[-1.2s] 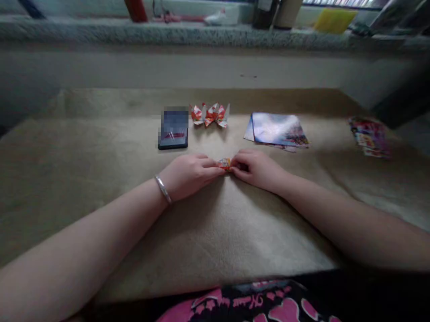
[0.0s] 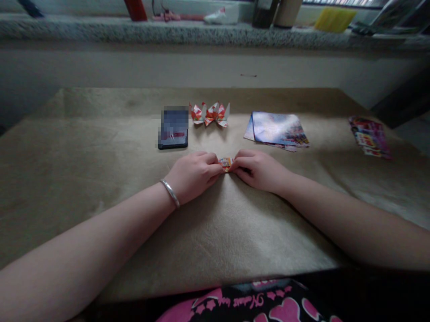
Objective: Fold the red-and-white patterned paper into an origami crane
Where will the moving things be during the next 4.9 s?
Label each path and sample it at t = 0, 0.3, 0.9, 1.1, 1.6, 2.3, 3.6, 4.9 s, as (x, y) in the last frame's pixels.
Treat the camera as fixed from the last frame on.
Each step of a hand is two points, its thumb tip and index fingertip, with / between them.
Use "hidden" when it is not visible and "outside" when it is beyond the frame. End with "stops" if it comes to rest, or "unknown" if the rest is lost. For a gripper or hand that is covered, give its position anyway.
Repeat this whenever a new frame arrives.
left hand: (221, 173)/(223, 172) (220, 174)/(227, 172) (219, 174)/(224, 174) (218, 175)/(224, 174) (210, 176)/(217, 178) (215, 175)/(228, 171) (212, 176)/(214, 178) (215, 175)/(224, 171)
right hand: (234, 171)/(228, 172) (235, 171)/(228, 173) (238, 173)/(230, 176) (239, 173)/(232, 176) (242, 174)/(237, 177) (243, 171)/(235, 172) (247, 173)/(240, 174) (245, 166)/(237, 167)

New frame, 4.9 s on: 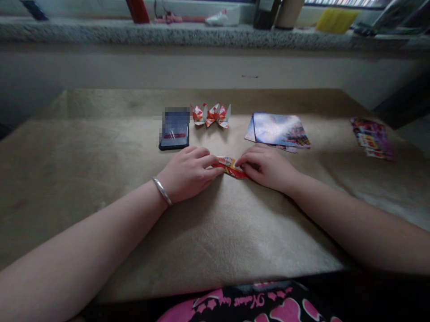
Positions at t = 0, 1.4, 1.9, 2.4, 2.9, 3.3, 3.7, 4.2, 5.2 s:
left hand: (215, 175)/(224, 172) (231, 190)/(226, 165) (213, 174)/(226, 165) (218, 173)/(223, 170) (222, 172)/(223, 170) (221, 175)/(217, 175) (218, 174)/(213, 176) (223, 173)/(214, 176) (219, 173)/(221, 170)
right hand: (245, 167)/(237, 168) (240, 170)/(231, 170) (240, 172)/(229, 168) (235, 175)/(231, 174) (233, 177)/(231, 175) (232, 178)/(229, 177) (231, 177)/(230, 177) (231, 173)/(230, 174) (234, 170)/(231, 171)

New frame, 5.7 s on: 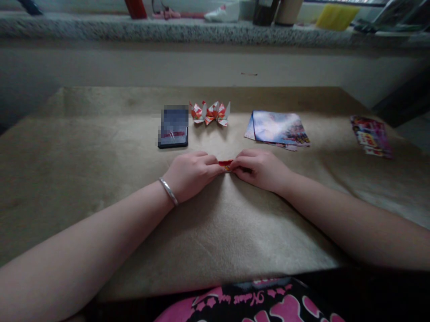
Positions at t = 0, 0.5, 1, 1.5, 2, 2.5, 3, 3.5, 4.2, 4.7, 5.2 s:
left hand: (222, 173)/(225, 170) (221, 173)/(222, 171) (220, 173)/(221, 171) (219, 173)/(220, 172) (217, 173)/(219, 172) (213, 178)/(216, 177) (217, 178)/(225, 173) (211, 175)/(219, 175) (210, 176)/(216, 176) (217, 176)/(223, 174) (221, 177)/(230, 171)
right hand: (235, 171)/(230, 171) (235, 171)/(231, 172) (236, 171)/(230, 173) (235, 173)/(227, 171) (238, 172)/(234, 174) (239, 173)/(235, 175) (240, 172)/(232, 175) (245, 172)/(240, 175) (249, 173)/(244, 175) (241, 174)/(236, 172) (241, 175)/(232, 173)

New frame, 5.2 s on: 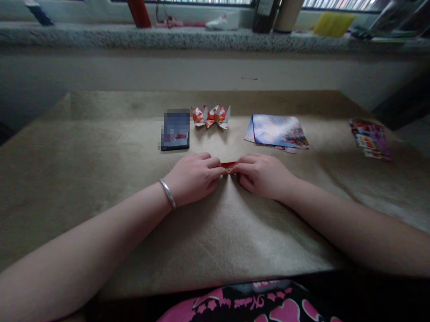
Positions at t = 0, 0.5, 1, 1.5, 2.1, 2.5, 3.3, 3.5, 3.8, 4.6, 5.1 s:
left hand: (220, 179)/(229, 174) (214, 177)/(223, 177) (220, 173)/(219, 175) (225, 172)/(222, 172) (220, 166)/(222, 165) (220, 166)/(221, 166) (222, 166)/(221, 165) (221, 166)/(221, 166) (223, 168)/(222, 168) (221, 168)/(216, 171) (220, 168)/(215, 171)
right hand: (239, 177)/(231, 175) (241, 177)/(233, 177) (237, 173)/(233, 174) (232, 173)/(232, 173) (232, 166)/(230, 166) (231, 163)/(228, 163) (231, 165)/(230, 165) (230, 166)/(230, 166) (231, 169)/(235, 168) (242, 169)/(244, 170) (244, 168)/(244, 169)

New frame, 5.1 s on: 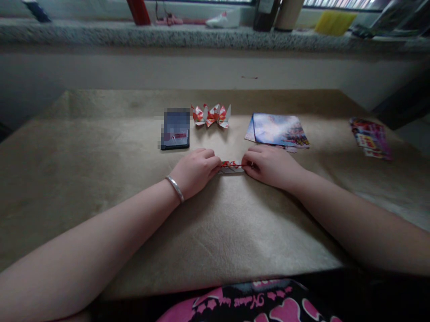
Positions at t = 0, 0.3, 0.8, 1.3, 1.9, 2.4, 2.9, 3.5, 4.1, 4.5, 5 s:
left hand: (221, 167)/(217, 170) (221, 167)/(223, 167) (220, 167)/(223, 168) (225, 165)/(225, 165) (220, 168)/(225, 166) (220, 169)/(224, 168) (225, 175)/(229, 174) (226, 177)/(231, 170) (222, 176)/(235, 171) (220, 177)/(234, 172) (222, 175)/(231, 169)
right hand: (246, 167)/(245, 168) (236, 168)/(237, 168) (239, 169)/(235, 171) (234, 163)/(232, 164) (234, 166)/(235, 168) (233, 172)/(234, 171) (238, 166)/(236, 164) (237, 165)/(233, 166) (238, 163)/(230, 160) (240, 161)/(229, 152) (237, 169)/(233, 169)

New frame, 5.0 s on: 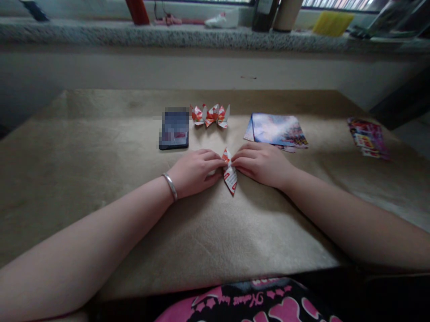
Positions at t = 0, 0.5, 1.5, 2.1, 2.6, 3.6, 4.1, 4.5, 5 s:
left hand: (221, 174)/(230, 168) (222, 174)/(224, 170) (224, 177)/(222, 174) (224, 170)/(222, 169) (222, 169)/(221, 168) (222, 166)/(220, 167) (222, 168)/(222, 165) (219, 169)/(231, 165) (218, 169)/(232, 166)

